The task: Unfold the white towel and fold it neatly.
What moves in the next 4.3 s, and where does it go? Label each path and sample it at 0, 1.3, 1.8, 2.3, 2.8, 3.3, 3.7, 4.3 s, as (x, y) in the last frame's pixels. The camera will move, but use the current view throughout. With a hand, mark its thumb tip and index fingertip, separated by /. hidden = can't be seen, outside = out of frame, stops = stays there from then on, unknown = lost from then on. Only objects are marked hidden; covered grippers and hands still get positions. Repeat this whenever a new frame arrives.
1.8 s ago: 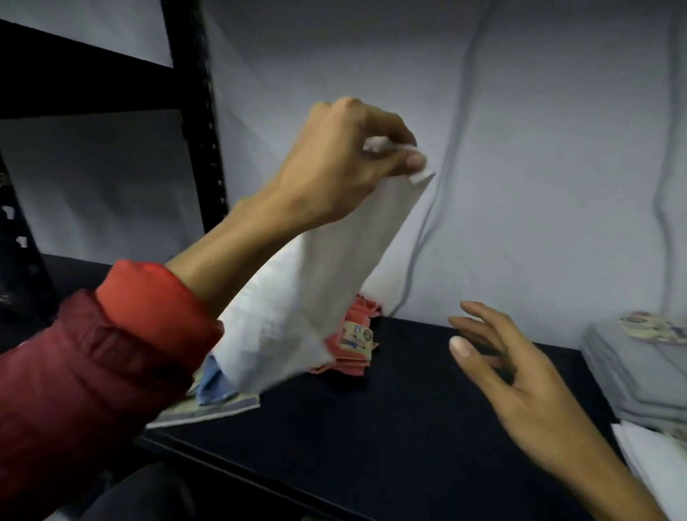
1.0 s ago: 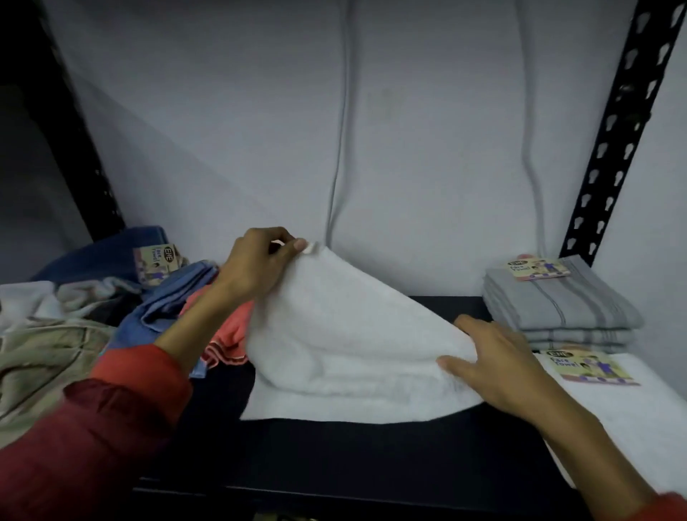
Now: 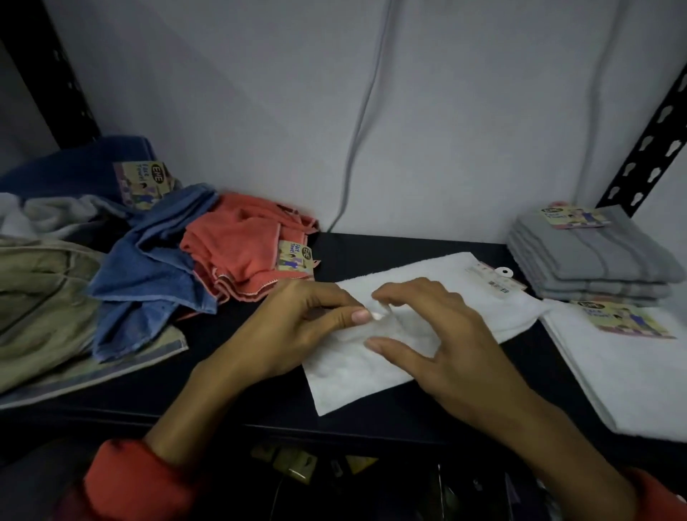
white face towel with label: (408, 328) (391, 324) (395, 319) (396, 318) (397, 321) (378, 353) (404, 363) (365, 357)
left hand: (365, 313)/(372, 320) (367, 349)/(352, 304) (339, 353)/(333, 291) (337, 351)/(331, 291) (341, 362)/(334, 294) (288, 398)/(296, 314) (336, 346)/(324, 299) (475, 351)/(467, 311)
right hand: (369, 342)/(372, 302) (444, 324)/(434, 309) (467, 341)/(466, 338) (469, 346)/(469, 344) (473, 331)/(465, 323) (477, 326)/(463, 325) (468, 365)/(464, 354) (492, 346)/(481, 311)

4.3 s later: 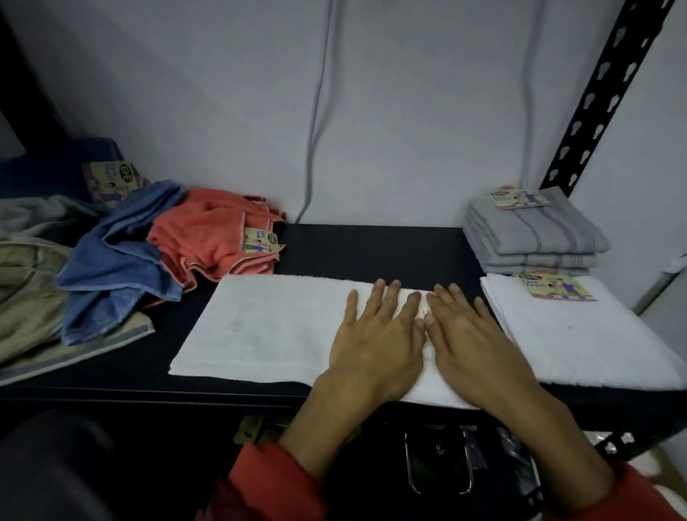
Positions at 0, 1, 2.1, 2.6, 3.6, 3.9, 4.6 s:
white face towel with label: (322, 333) (342, 339) (321, 334) (341, 311) (344, 298) (352, 300) (353, 304)
left hand: (417, 320)/(415, 287) (347, 292)/(334, 263) (272, 308)/(258, 268) (280, 334)/(290, 304) (303, 370)/(310, 327) (305, 370)/(306, 342) (300, 357)/(302, 347)
right hand: (433, 315)/(428, 286) (425, 318)/(421, 286) (375, 328)/(401, 312) (384, 258)/(396, 244) (398, 380)/(394, 367) (408, 388)/(403, 376) (419, 393)/(409, 377)

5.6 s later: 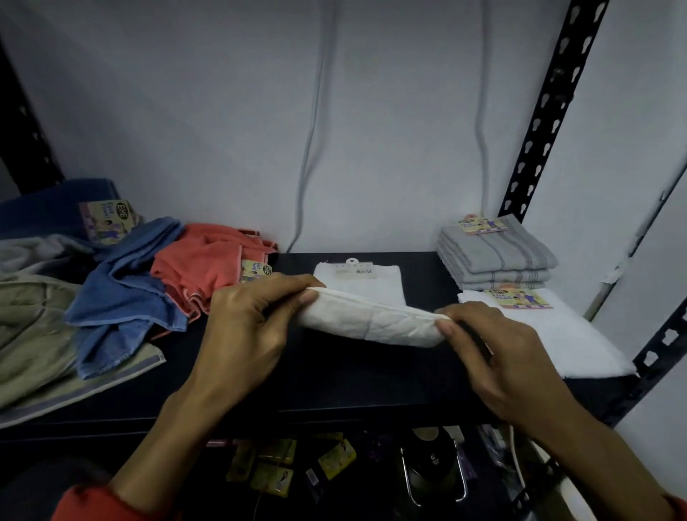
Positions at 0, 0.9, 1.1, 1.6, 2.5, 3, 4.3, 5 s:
white face towel with label: (365, 304) (359, 307) (356, 311) (355, 320) (356, 323) (363, 322) (355, 325) (366, 297)
left hand: (310, 292)/(320, 280) (309, 254)/(315, 249) (308, 267)/(314, 264) (307, 279)/(311, 279) (307, 278)/(310, 271) (340, 303)/(331, 278) (366, 335)/(338, 287) (362, 296)/(364, 293)
right hand: (442, 324)/(436, 326) (413, 262)/(413, 268) (394, 263)/(394, 268) (383, 278)/(383, 279) (385, 283)/(382, 286) (384, 276)/(383, 272) (363, 299)/(355, 275) (409, 268)/(385, 278)

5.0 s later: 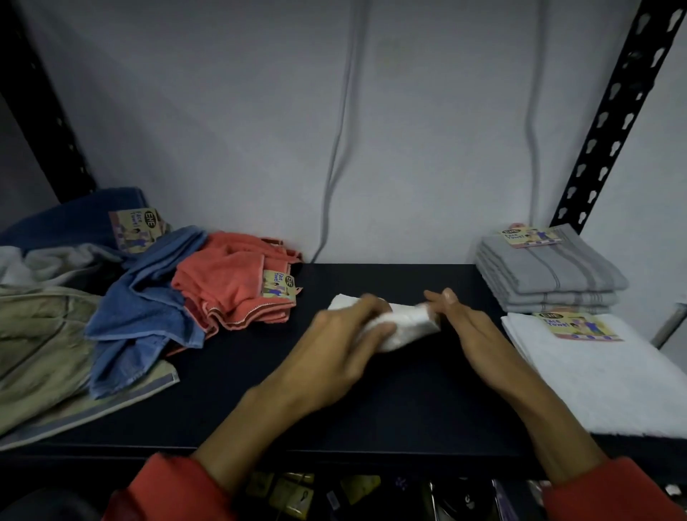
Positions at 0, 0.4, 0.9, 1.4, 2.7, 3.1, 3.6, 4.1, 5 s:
white face towel with label: (394, 322) (400, 275) (401, 351) (384, 363) (380, 363) (366, 364) (381, 362) (391, 348) (615, 336)
left hand: (390, 323)/(391, 319) (341, 218)/(351, 235) (351, 306)/(350, 299) (348, 329)/(341, 306) (341, 355)/(334, 311) (341, 357)/(334, 314) (345, 313)/(320, 326) (367, 285)/(358, 272) (499, 261)/(496, 256)
right hand: (445, 290)/(416, 298) (444, 336)/(427, 288) (443, 337)/(437, 319) (407, 317)/(405, 292) (420, 337)/(414, 314) (377, 357)/(383, 312) (413, 334)/(418, 306) (422, 323)/(438, 292) (650, 294)/(643, 283)

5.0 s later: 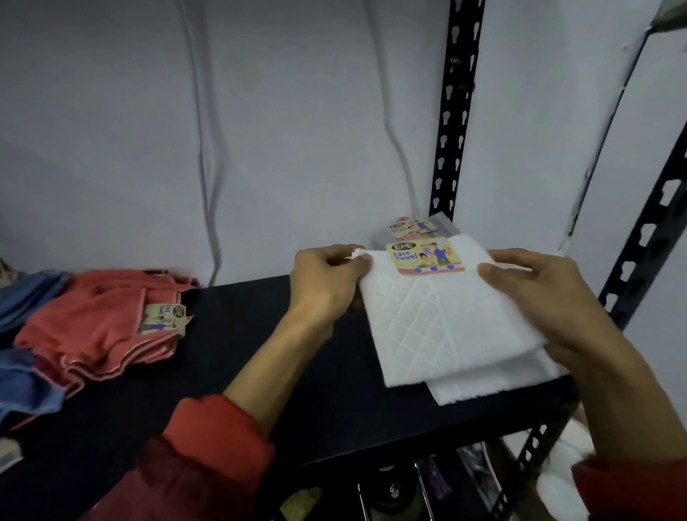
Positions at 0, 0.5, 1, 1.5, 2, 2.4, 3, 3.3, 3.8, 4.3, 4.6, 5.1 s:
white face towel with label: (445, 312) (478, 327) (450, 336) (478, 325) (466, 342) (461, 344) (396, 337) stops
white face towel with label: outside outside outside outside outside outside outside outside outside outside outside (207, 344)
left hand: (364, 258)/(363, 253) (409, 296)/(407, 295) (406, 299)/(404, 290) (400, 301)/(402, 289) (459, 325)/(434, 288) (438, 347)/(411, 300) (237, 401)/(232, 349) (129, 386)/(128, 348) outside outside outside (187, 300)/(191, 301)
right hand: (481, 267)/(478, 258) (519, 290)/(520, 277) (436, 324)/(443, 315) (441, 377)/(447, 386) (469, 312)/(470, 284) (466, 308)/(467, 284) (253, 367)/(266, 333) (147, 389)/(173, 347) (122, 397)/(140, 353) (128, 393)/(143, 350) (134, 390)/(140, 347) (267, 323)/(258, 315)

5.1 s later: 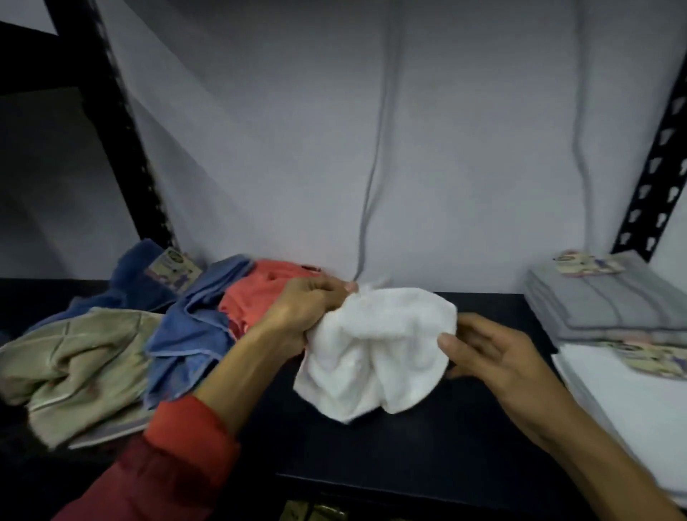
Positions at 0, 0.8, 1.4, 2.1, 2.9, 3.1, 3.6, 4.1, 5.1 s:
white face towel with label: (374, 347) (397, 345) (454, 371) (417, 370) (453, 387) (457, 384) (452, 383) (447, 389) (479, 350)
left hand: (351, 300)/(355, 302) (337, 295)/(340, 295) (420, 372)/(410, 340) (407, 384)/(368, 387) (428, 408)/(429, 397) (442, 418)/(449, 402) (445, 381)/(437, 367) (442, 381)/(437, 380) (339, 358)/(342, 356)
right hand: (440, 342)/(427, 331) (505, 407)/(502, 426) (513, 323)/(521, 336) (477, 406)/(484, 390) (508, 380)/(511, 380) (511, 372)/(490, 364) (475, 363)/(462, 349) (460, 383)/(442, 373) (574, 315)/(560, 303)

